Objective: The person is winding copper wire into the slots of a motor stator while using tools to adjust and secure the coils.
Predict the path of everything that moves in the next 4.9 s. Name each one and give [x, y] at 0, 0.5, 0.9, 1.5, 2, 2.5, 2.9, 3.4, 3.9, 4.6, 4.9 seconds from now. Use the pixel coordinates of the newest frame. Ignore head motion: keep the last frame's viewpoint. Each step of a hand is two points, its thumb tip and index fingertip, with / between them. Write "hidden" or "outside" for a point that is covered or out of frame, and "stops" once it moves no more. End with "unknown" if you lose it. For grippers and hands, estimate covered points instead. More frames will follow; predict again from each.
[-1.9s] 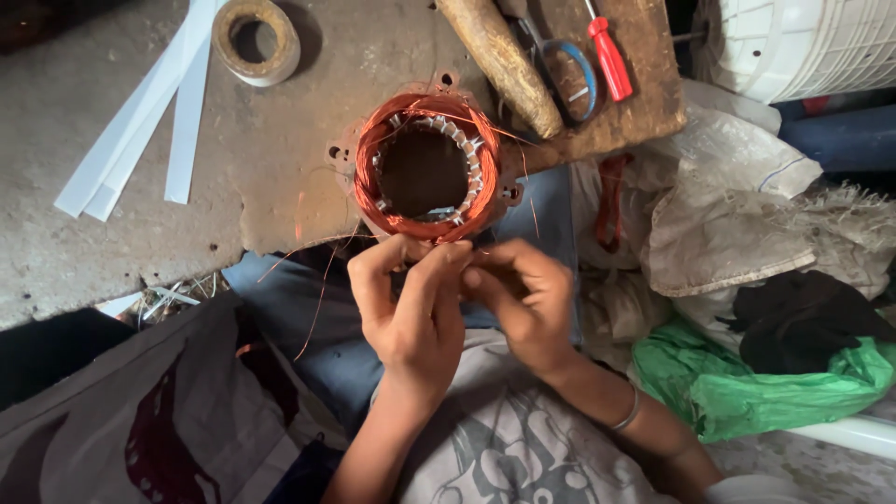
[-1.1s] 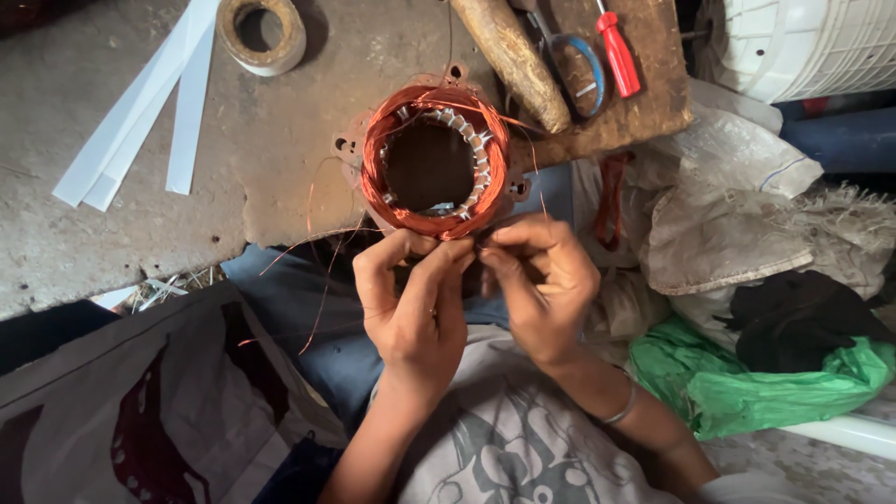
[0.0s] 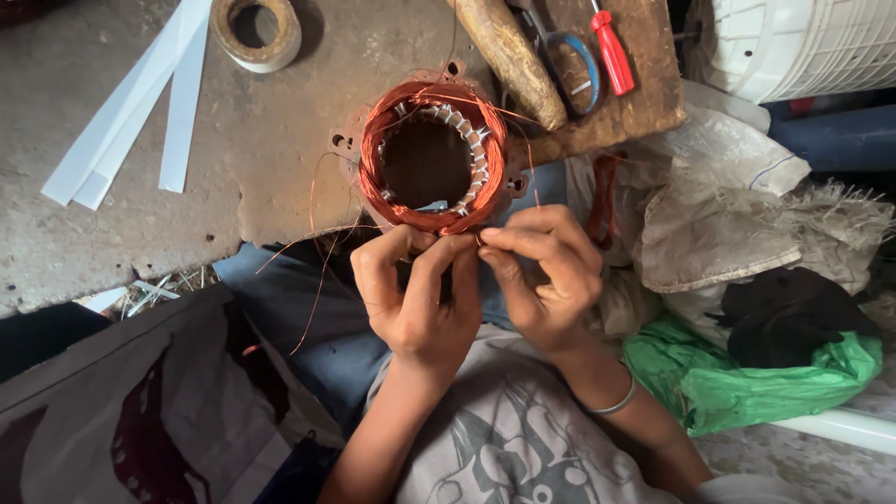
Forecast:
left hand: [465, 238]/[454, 232] [463, 244]/[457, 240] [449, 241]/[440, 248] [351, 341]/[350, 342] [469, 235]/[469, 226] [461, 253]/[465, 239] [463, 248]/[471, 232] [473, 262]/[473, 250] [452, 253]/[459, 238] [464, 269]/[462, 258] [467, 254]/[456, 249]
right hand: [484, 243]/[498, 226] [493, 250]/[500, 223] [508, 232]/[512, 226] [550, 256]/[551, 248] [532, 251]/[538, 241] [513, 251]/[520, 245] [521, 333]/[547, 318] [525, 243]/[530, 226] [512, 235]/[511, 237] [510, 238]/[520, 237] [506, 236]/[510, 223]

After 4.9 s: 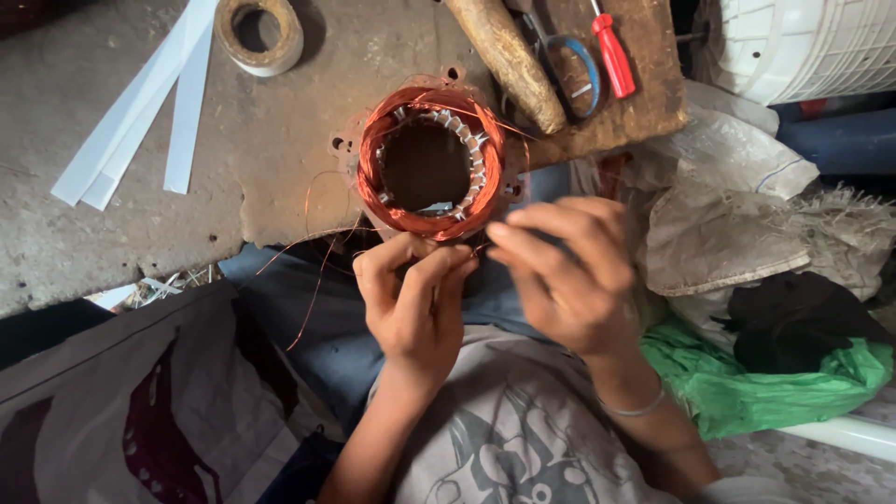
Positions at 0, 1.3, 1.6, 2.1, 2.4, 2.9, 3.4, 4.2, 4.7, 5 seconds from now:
motor stator with copper windings: [430, 161] [425, 104] stops
left hand: [467, 254]/[456, 248] [465, 221]/[459, 204] [466, 222]/[461, 198] [468, 218]/[459, 207] [451, 222]/[450, 205] [447, 223]/[446, 200] [440, 209]/[438, 191] [467, 293]/[454, 282] [434, 240]/[433, 219] [445, 203]/[447, 189]
right hand: [505, 236]/[508, 222] [514, 252]/[515, 248] [515, 233]/[516, 229] [508, 196]/[516, 190] [491, 185]/[502, 181] [488, 199]/[478, 185] [469, 185]/[488, 183] [494, 235]/[490, 220] [505, 263]/[500, 261] [526, 270]/[519, 265]

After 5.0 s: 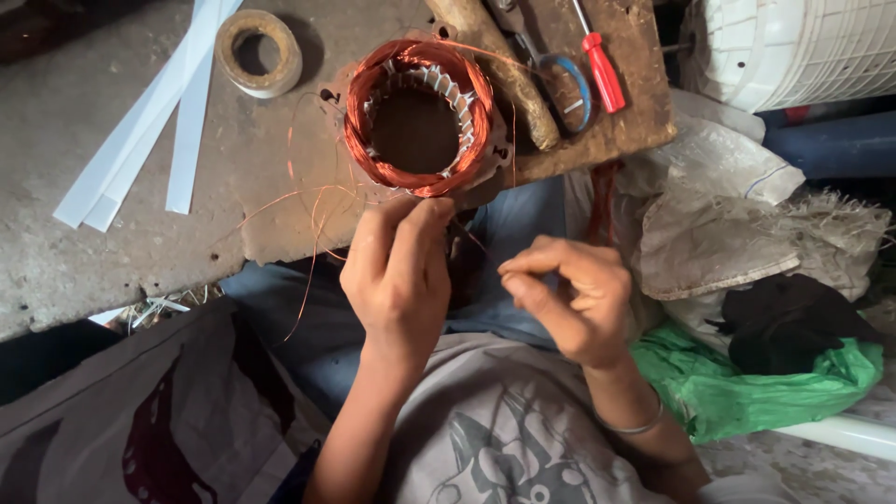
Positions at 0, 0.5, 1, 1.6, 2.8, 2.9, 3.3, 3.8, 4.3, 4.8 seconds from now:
motor stator with copper windings: [417, 116] [417, 116] [417, 116] [426, 112] [423, 95] [419, 112] [403, 133] [395, 139] stops
left hand: [438, 211]/[440, 197] [459, 326]/[455, 316] [421, 284]/[354, 265] [409, 205]/[401, 186] [412, 285]/[394, 239] [450, 212]/[445, 146] [395, 224]/[416, 165] [416, 210]/[414, 190] [444, 199]/[424, 168] [428, 209]/[420, 175]
right hand: [518, 274]/[510, 270] [501, 179]/[508, 176] [502, 222]/[505, 222] [554, 301]/[557, 296] [546, 208]/[552, 166] [508, 194]/[530, 138] [463, 224]/[482, 188] [512, 168]/[498, 144] [517, 162]/[512, 140] [474, 169]/[470, 151]

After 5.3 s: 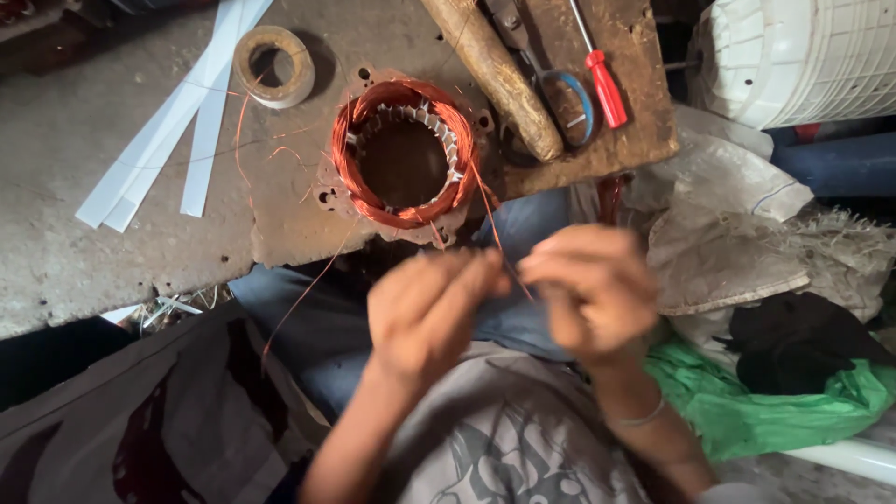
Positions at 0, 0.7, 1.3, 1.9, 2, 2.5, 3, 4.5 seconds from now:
motor stator with copper windings: [403, 153] [403, 156] [420, 153] [419, 152] [416, 152] [416, 149] [395, 165] [384, 162]
left hand: [490, 279]/[492, 260] [432, 227]/[416, 187] [434, 242]/[417, 237] [408, 229]/[424, 193] [408, 230]/[430, 201] [417, 240]/[448, 189] [375, 235]/[398, 219] [431, 253]/[395, 258]
right hand: [536, 267]/[532, 265] [597, 235]/[584, 231] [488, 256]/[494, 235] [514, 248]/[511, 256] [546, 285]/[541, 288] [474, 277]/[477, 270] [556, 281]/[551, 286] [484, 249]/[498, 225]

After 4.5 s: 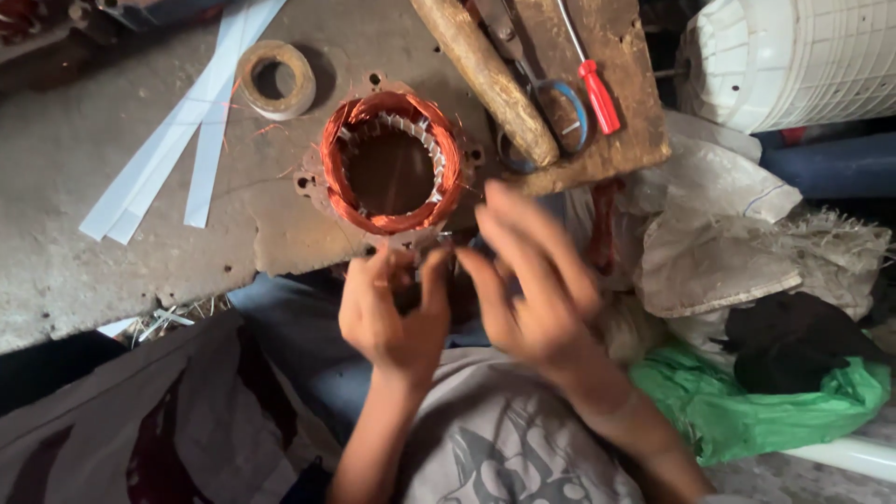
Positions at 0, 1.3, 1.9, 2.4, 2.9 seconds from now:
left hand: [428, 254]/[393, 259] [359, 260]/[338, 264] [390, 246]/[357, 251] [446, 261]/[429, 258] [421, 243]/[407, 250]
right hand: [481, 249]/[494, 225] [431, 250]/[431, 251] [471, 273]/[467, 275] [501, 329]/[482, 322] [524, 307]/[526, 312]

